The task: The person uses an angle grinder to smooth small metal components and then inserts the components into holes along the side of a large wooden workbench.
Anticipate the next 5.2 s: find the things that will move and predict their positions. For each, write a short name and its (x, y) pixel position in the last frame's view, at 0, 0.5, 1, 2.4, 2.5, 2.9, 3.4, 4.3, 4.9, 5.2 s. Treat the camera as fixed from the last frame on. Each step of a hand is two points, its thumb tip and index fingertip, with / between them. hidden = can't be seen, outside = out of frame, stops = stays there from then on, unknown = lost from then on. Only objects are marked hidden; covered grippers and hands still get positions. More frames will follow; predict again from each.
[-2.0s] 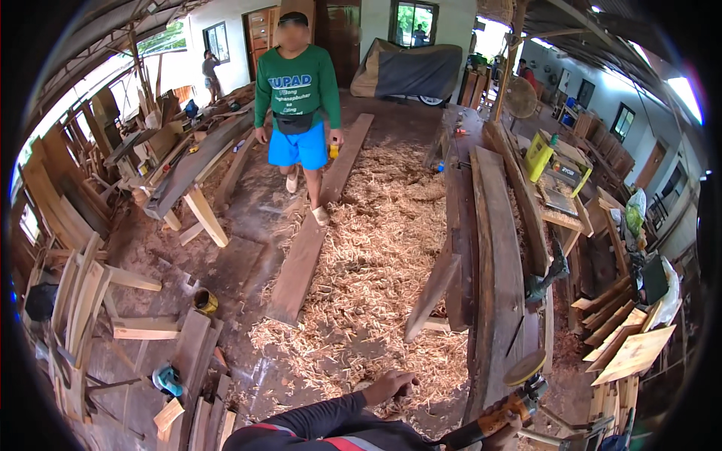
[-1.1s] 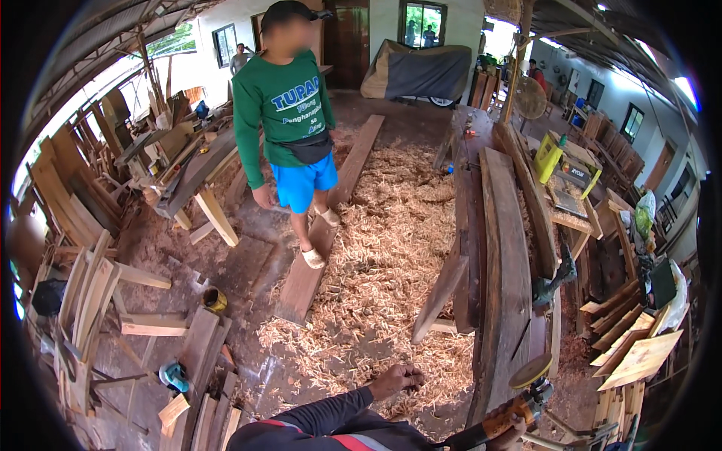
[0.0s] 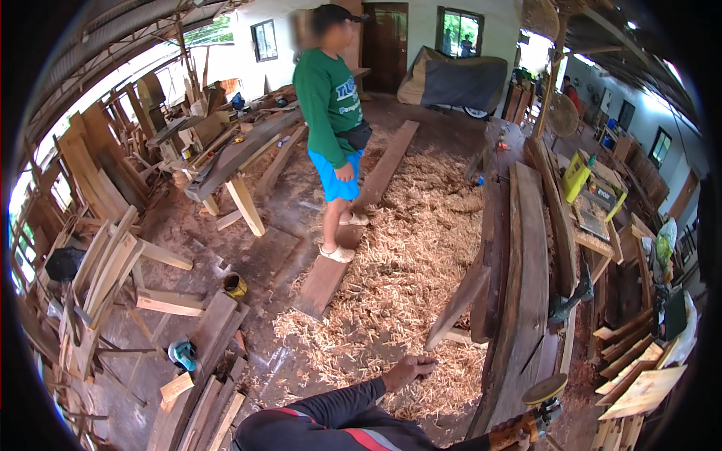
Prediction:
orange and black angle grinder with sanding disc: (521, 428) (512, 437) (506, 441) outside outside outside (529, 447) outside outside outside
small metal bushing: hidden (436, 333) (451, 332) (527, 326) (530, 323) stops
left hand: (434, 365)/(438, 364) (422, 335)/(432, 328) (436, 333)/(444, 332) (522, 330)/(522, 328) (523, 326)/(525, 321) (526, 315)/(528, 314) (525, 331)/(521, 327) (513, 381)/(531, 369) (489, 440)/(522, 444) (530, 348)/(531, 344)
right hand: (519, 427)/(522, 413) (518, 439)/(520, 420) (510, 444)/(512, 428) outside outside outside/(531, 447) (535, 449)/(534, 442) outside/(539, 446) outside outside

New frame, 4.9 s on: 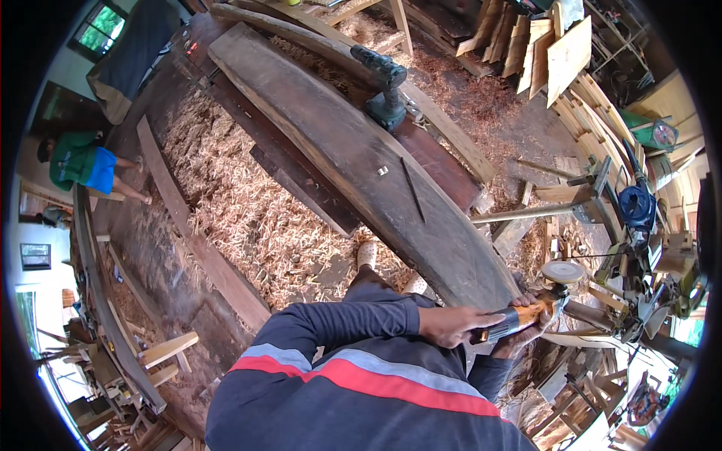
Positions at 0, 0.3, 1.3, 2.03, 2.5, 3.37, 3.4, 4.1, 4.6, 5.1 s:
orange and black angle grinder with sanding disc: (528, 315) (535, 325) (517, 284) (522, 298) (514, 309) stops
small metal bushing: (380, 173) (380, 173) (403, 200) (508, 241) (511, 251) (510, 256) (510, 256) (504, 257) (503, 253) (501, 249)
left hand: (469, 342)/(507, 317) (411, 197)/(406, 189) (395, 199)/(400, 198) (486, 244)/(494, 230) (489, 254)/(499, 240) (494, 258)/(501, 244) (494, 258)/(501, 244) (490, 258)/(498, 244) (487, 254)/(496, 236) (487, 252)/(495, 235)
right hand: (547, 312)/(539, 294) (549, 327)/(544, 306) (535, 276)/(520, 255) (523, 307)/(514, 278) (511, 318)/(504, 294) (506, 321)/(498, 295) stops

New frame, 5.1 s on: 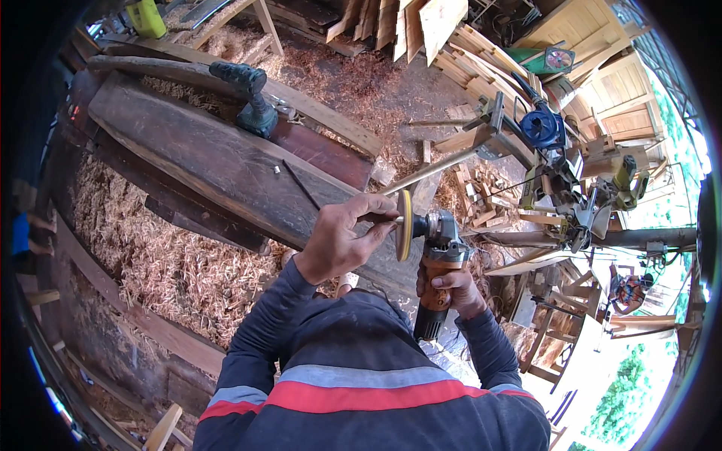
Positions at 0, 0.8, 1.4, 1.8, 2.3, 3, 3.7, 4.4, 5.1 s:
orange and black angle grinder with sanding disc: (439, 268) (448, 273) stops
small metal bushing: (399, 220) (284, 191) stops
small metal bushing: (276, 169) (276, 169) (303, 177) (331, 186) (404, 229) (416, 233) (419, 235) (407, 226) (394, 228)
left hand: (389, 226)/(392, 207) (278, 188)/(278, 178) (278, 173)/(274, 172) (326, 192)/(326, 182) (391, 237)/(396, 224) (401, 240)/(408, 232) (402, 239)/(409, 235) (402, 235)/(406, 216) (384, 231)/(394, 222)
right hand: (437, 283)/(423, 263) (448, 284)/(435, 266) (447, 284)/(435, 267) (445, 286)/(432, 268) (445, 292)/(432, 271) (442, 290)/(429, 270) (444, 292)/(431, 270) (453, 287)/(441, 268) (448, 286)/(436, 267)

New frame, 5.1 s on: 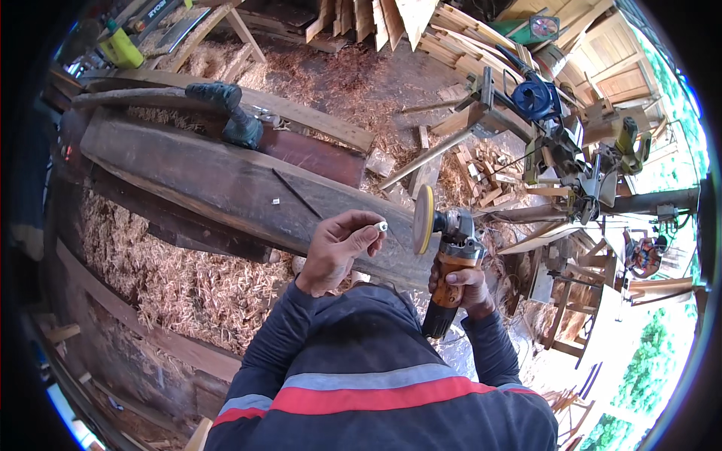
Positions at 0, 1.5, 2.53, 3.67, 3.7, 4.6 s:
small metal bushing: (382, 227) (402, 236) (391, 237) (398, 237) (396, 238) (278, 207)
left hand: (373, 231)/(383, 220) (392, 241)/(394, 233) (381, 242)/(386, 230) (384, 245)/(385, 235) (385, 247)/(385, 237) (279, 212)/(272, 207)
right hand: (451, 278)/(437, 258) (443, 286)/(430, 264) (435, 288)/(429, 266) (441, 288)/(430, 267) stops

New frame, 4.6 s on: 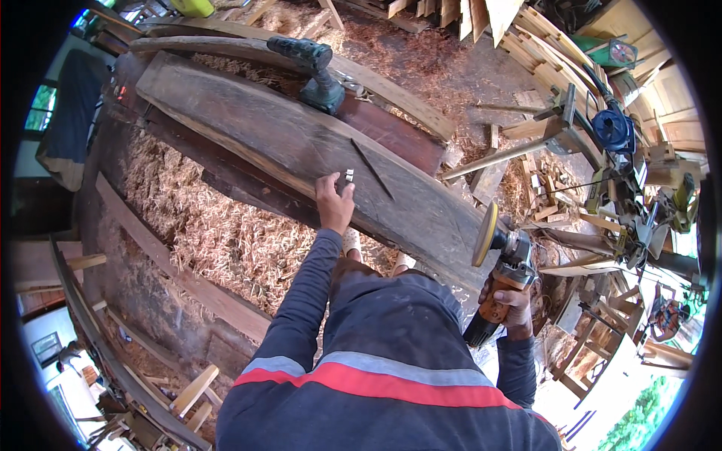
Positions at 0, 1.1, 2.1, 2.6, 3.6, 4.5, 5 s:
orange and black angle grinder with sanding disc: (504, 283) hidden (538, 273) (545, 297) (559, 287) (497, 234) (493, 226)
left hand: (349, 184)/(342, 177) (357, 179)/(346, 179) (484, 323)/(493, 299) (483, 321)/(490, 299) (346, 185)/(317, 177) (270, 185)/(254, 191) (239, 191)/(225, 198)

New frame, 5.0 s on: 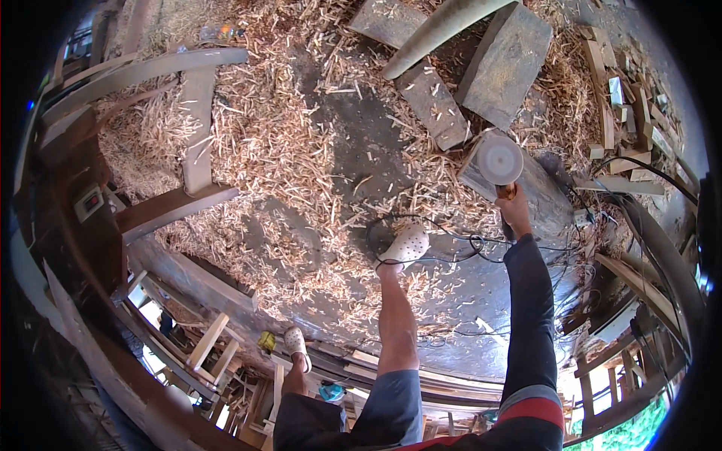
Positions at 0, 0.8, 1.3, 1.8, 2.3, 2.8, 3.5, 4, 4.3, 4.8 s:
orange and black angle grinder with sanding disc: (505, 192) (519, 200) (519, 200) hidden hidden hidden hidden hidden hidden hidden
small metal bushing: hidden hidden hidden hidden (111, 401) (97, 384) (66, 318) (57, 288) (57, 273) (58, 268)
left hand: (66, 302)/(68, 302) (71, 297)/(72, 294) (76, 287)/(80, 282) (96, 346)/(91, 341) (113, 400)/(114, 395) (101, 384)/(102, 382) (67, 324)/(64, 320) (63, 289)/(63, 287) (64, 281)/(62, 276) (64, 271)/(62, 268)
right hand: (498, 199)/(505, 188) (513, 223)/(541, 208) (473, 329)/(508, 309) (451, 416)/(470, 396) (117, 413)/(108, 400) (101, 386)/(94, 380) (65, 318)/(69, 320) (57, 289)/(58, 285) (57, 273)/(57, 270) (59, 269)/(58, 266)

